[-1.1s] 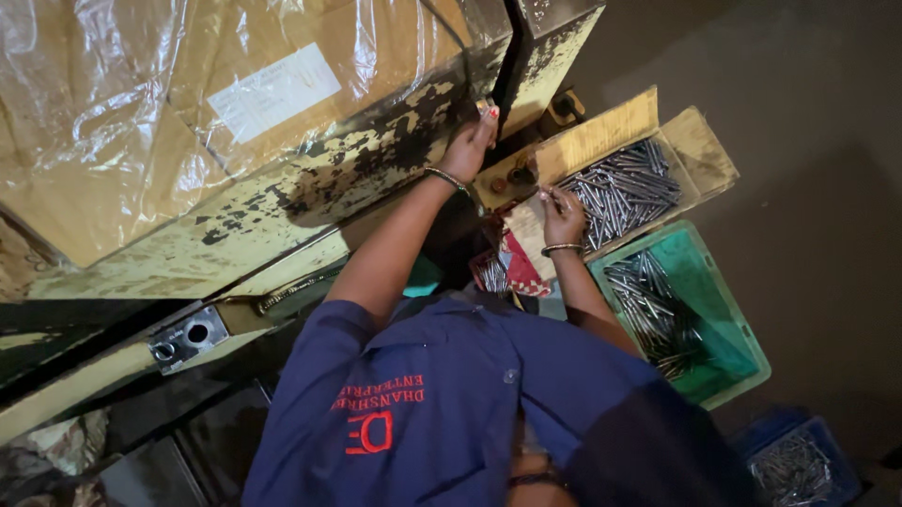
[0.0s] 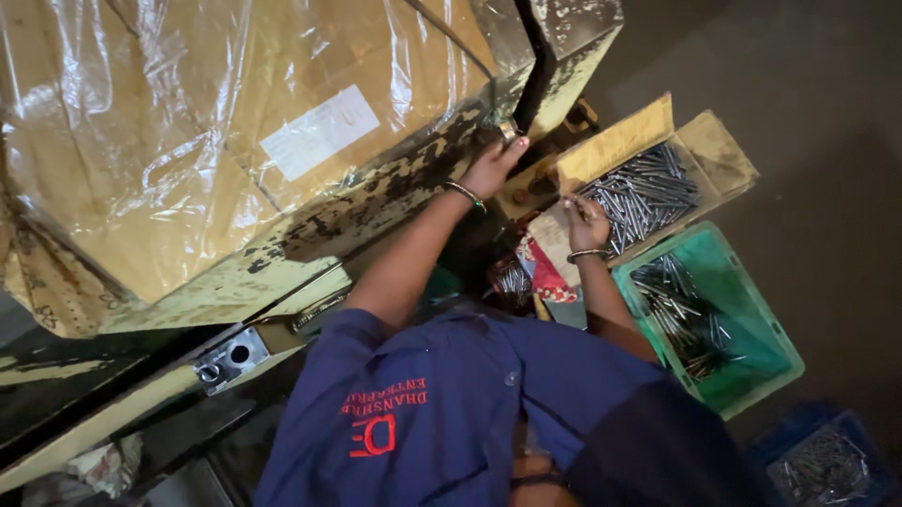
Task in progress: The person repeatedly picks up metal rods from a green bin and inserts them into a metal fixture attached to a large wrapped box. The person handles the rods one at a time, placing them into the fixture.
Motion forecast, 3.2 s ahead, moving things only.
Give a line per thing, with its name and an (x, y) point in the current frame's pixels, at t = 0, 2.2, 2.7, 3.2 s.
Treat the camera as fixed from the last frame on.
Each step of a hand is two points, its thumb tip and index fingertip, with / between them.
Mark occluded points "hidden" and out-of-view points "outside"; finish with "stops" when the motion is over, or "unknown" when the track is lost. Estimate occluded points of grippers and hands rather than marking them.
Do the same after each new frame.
sliding machine door covered in plastic-wrapped cardboard: (268, 155) outside stops
steel rod: (575, 204) hidden hidden (220, 41)
left hand: (533, 134)/(533, 146) (250, 301)/(287, 310) (227, 304)/(277, 310) (231, 307)/(242, 293)

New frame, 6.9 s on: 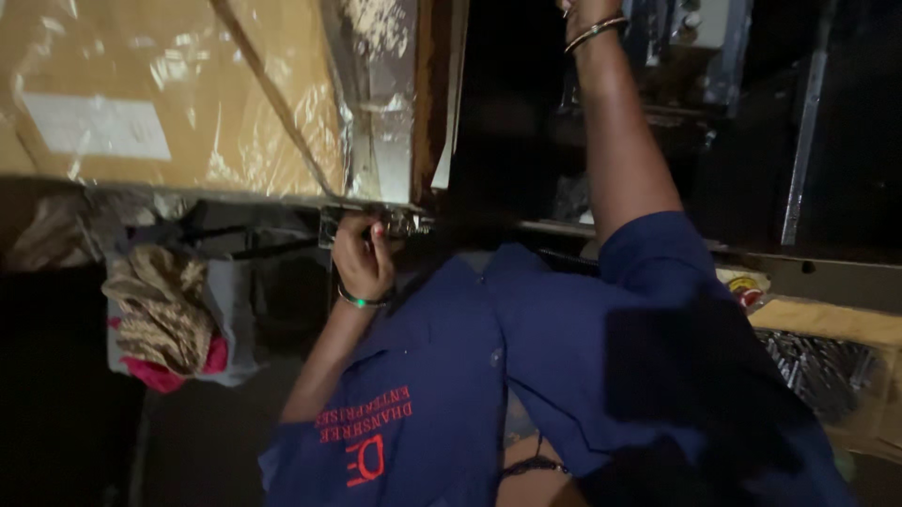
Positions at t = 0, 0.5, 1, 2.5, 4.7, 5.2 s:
sliding machine door covered in plastic-wrapped cardboard: (211, 92) (211, 92) (203, 49) (559, 173) (594, 220) (594, 220)
left hand: (379, 224)/(372, 216) (392, 223)/(399, 228) (373, 226)/(378, 229) (674, 275)/(705, 273) (727, 279)/(738, 285) (720, 267)/(727, 275)

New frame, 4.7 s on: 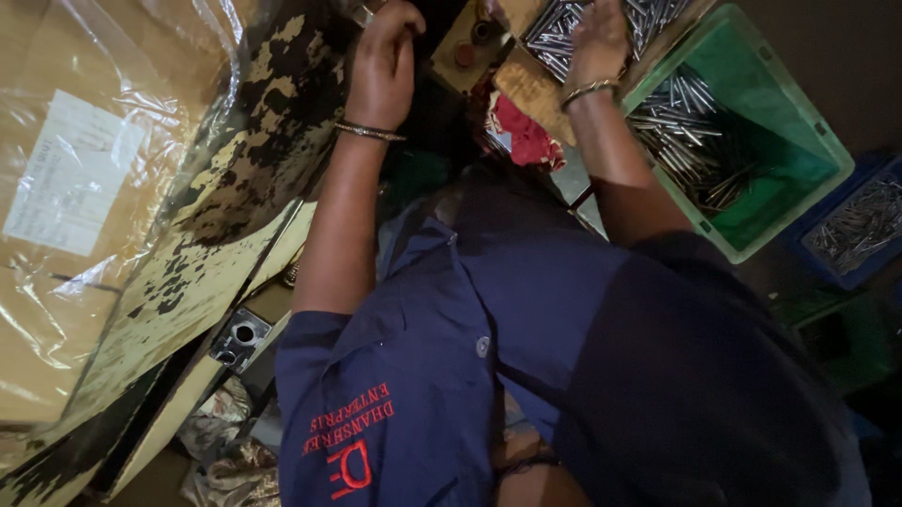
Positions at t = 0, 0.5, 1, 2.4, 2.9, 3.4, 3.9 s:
steel rod: hidden hidden hidden (686, 68) (596, 75) (547, 42) (511, 28)
left hand: (407, 27)/(415, 20) (388, 28)/(396, 27) (376, 24)/(386, 24) (399, 22)/(407, 22) (407, 19)/(411, 20) (421, 14)/(423, 5) (428, 15)/(432, 6)
right hand: (586, 5)/outside (562, 55)/(567, 39) (709, 84)/(708, 80) (705, 47)/(705, 44) (616, 61)/(603, 51) (531, 42)/(523, 33) (492, 25)/(485, 26)

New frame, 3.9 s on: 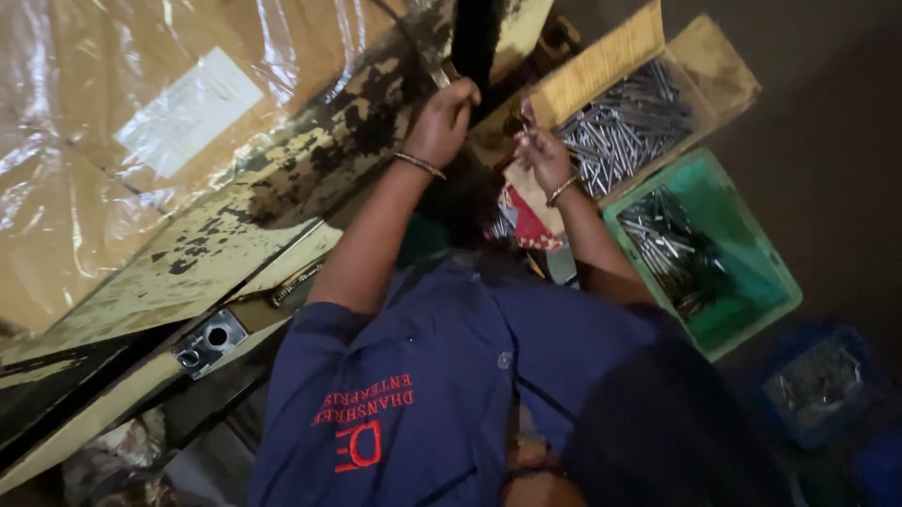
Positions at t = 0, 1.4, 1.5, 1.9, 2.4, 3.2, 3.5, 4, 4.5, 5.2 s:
sliding machine door covered in plastic-wrapped cardboard: (190, 141) (190, 141) (190, 141) (190, 141) (190, 141) (190, 141) (190, 141) (190, 141) (179, 149) (42, 243)
steel rod: (530, 132) (540, 133) (541, 132) (545, 135) (545, 133) (547, 133) (546, 130) (547, 134) (545, 131) (473, 124)
left hand: (468, 103)/(473, 96) (466, 63)/(485, 62) (469, 66)/(488, 59) (471, 72)/(488, 69) (469, 75)/(486, 73) (585, 279)/(587, 265) (526, 195)/(526, 157) (477, 99)/(469, 77) (475, 78)/(489, 69) (329, 208)/(339, 223)
right hand: (515, 126)/(509, 126) (524, 122)/(515, 118) (525, 121)/(516, 117) (526, 120)/(518, 115) (528, 121)/(520, 117) (536, 130)/(529, 126) (536, 126)/(529, 123) (532, 124)/(525, 120) (530, 121)/(522, 111) (460, 125)/(459, 120)

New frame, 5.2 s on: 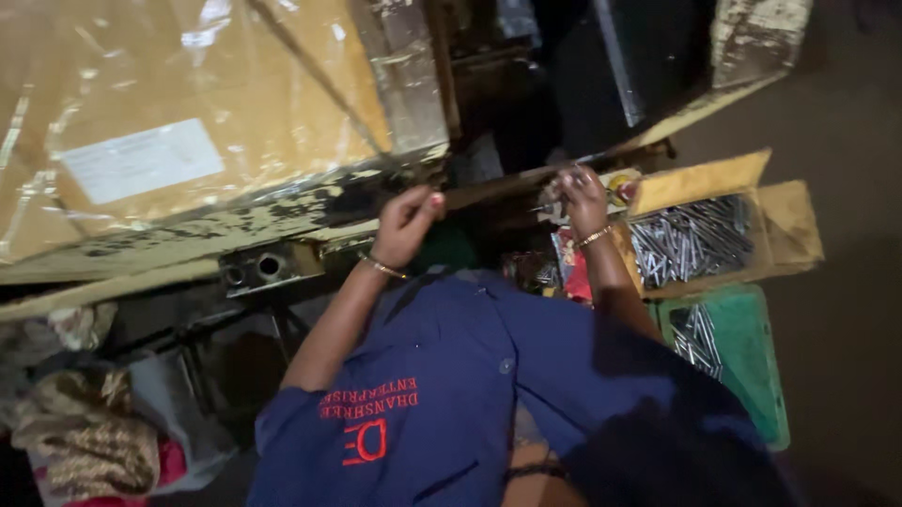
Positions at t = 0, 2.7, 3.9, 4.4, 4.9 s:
sliding machine door covered in plastic-wrapped cardboard: (204, 127) (325, 114) stops
left hand: (438, 199)/(436, 215) (310, 230)/(319, 265) (261, 269)/(244, 280) (268, 265)/(257, 257) (254, 255)/(253, 249)

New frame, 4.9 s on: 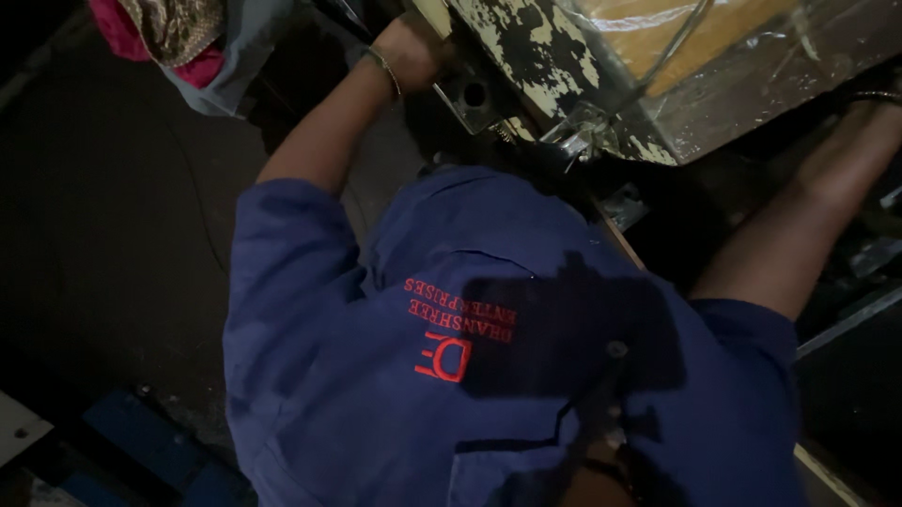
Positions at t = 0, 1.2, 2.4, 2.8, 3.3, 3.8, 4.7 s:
sliding machine door covered in plastic-wrapped cardboard: (662, 63) (662, 63) outside outside outside (722, 46) (731, 17)
steel rod: hidden hidden hidden hidden (627, 328) (620, 355) (681, 495)
left hand: (460, 55)/(463, 47) (544, 145)/(512, 146) (539, 130)/(529, 164) (515, 98)/(499, 124) (626, 233)/(582, 251) (709, 349)/(658, 344) (755, 370)/(696, 345)

